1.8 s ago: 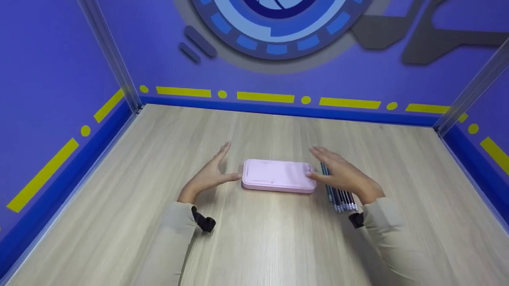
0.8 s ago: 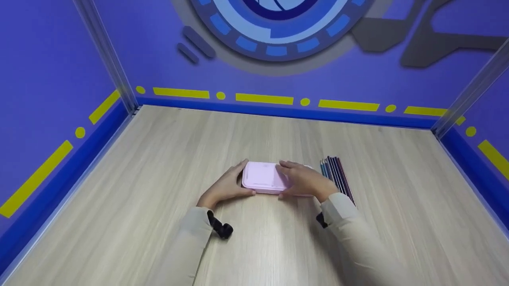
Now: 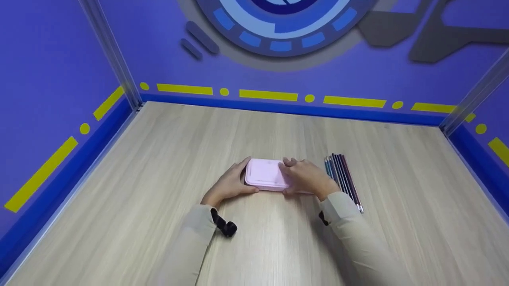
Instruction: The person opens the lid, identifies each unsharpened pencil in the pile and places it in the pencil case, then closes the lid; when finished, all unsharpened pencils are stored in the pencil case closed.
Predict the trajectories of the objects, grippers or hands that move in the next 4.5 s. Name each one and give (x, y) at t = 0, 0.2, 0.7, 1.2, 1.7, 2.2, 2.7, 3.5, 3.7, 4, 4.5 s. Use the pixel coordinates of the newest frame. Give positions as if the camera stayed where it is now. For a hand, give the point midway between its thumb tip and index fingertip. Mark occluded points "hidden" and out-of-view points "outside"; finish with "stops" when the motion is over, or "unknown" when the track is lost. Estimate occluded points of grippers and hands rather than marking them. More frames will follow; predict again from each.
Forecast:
right hand: (284, 182) (284, 182) (286, 181) (301, 174) (312, 165) (318, 149) (325, 136) (320, 141) (320, 140) (321, 140) (329, 154)

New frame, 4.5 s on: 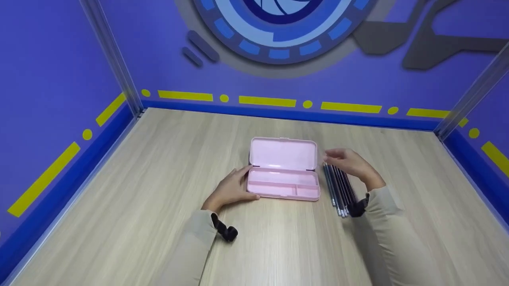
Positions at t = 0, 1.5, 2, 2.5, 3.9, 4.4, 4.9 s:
red pencil: hidden (352, 186) (354, 185) (355, 185) (311, 161) (296, 166) (282, 171)
right hand: (327, 158) (354, 188) (354, 187) (354, 187) (319, 168) (301, 170) (292, 176)

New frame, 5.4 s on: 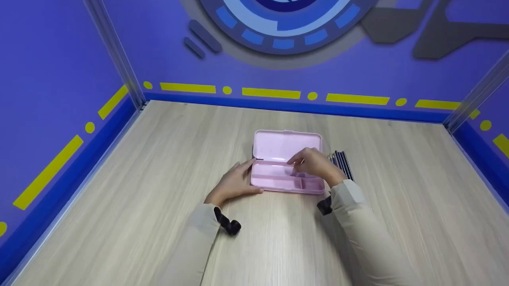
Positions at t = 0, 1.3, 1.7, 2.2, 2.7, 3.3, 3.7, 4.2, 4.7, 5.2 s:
dark navy pencil: (353, 180) (353, 180) (353, 180) (352, 180) (354, 177) (355, 176) (354, 172) (339, 157) (319, 154) (302, 157)
right hand: (295, 171) (337, 168) (351, 172) (355, 179) (357, 180) (357, 180) (356, 175) (344, 165) (326, 160) (308, 162)

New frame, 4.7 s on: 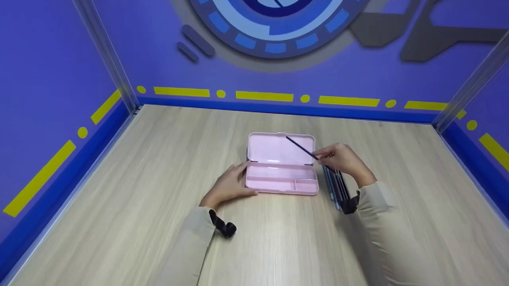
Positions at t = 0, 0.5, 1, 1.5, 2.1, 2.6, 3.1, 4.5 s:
dark navy pencil: (313, 156) (295, 158) (285, 164) (280, 170) stops
right hand: (319, 161) (302, 163) (292, 169) (291, 171) (301, 171) (321, 168) (341, 172) (347, 182)

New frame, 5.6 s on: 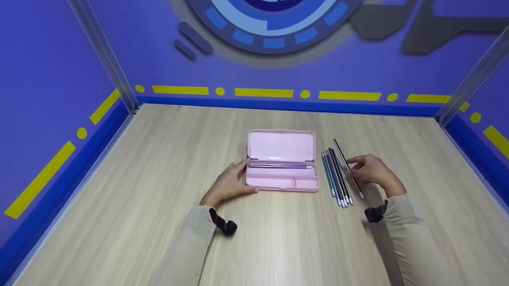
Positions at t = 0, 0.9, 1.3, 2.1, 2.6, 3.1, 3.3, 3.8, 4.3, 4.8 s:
black striped pencil: (348, 168) (323, 153) (309, 151) (287, 157) (281, 174) stops
right hand: (349, 171) (328, 159) (314, 156) (292, 162) (290, 163) (300, 161) (307, 160) (328, 162) (343, 170) (345, 175)

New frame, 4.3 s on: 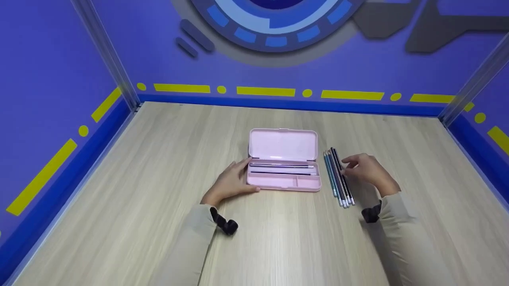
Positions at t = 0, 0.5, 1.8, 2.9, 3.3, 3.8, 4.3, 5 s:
black striped pencil: (344, 176) (345, 176) (345, 164) (310, 156) (299, 157) (287, 159) (282, 169) (282, 169)
right hand: (345, 170) (346, 175) (347, 165) (316, 160) (304, 160) (292, 162) (291, 163) (305, 165)

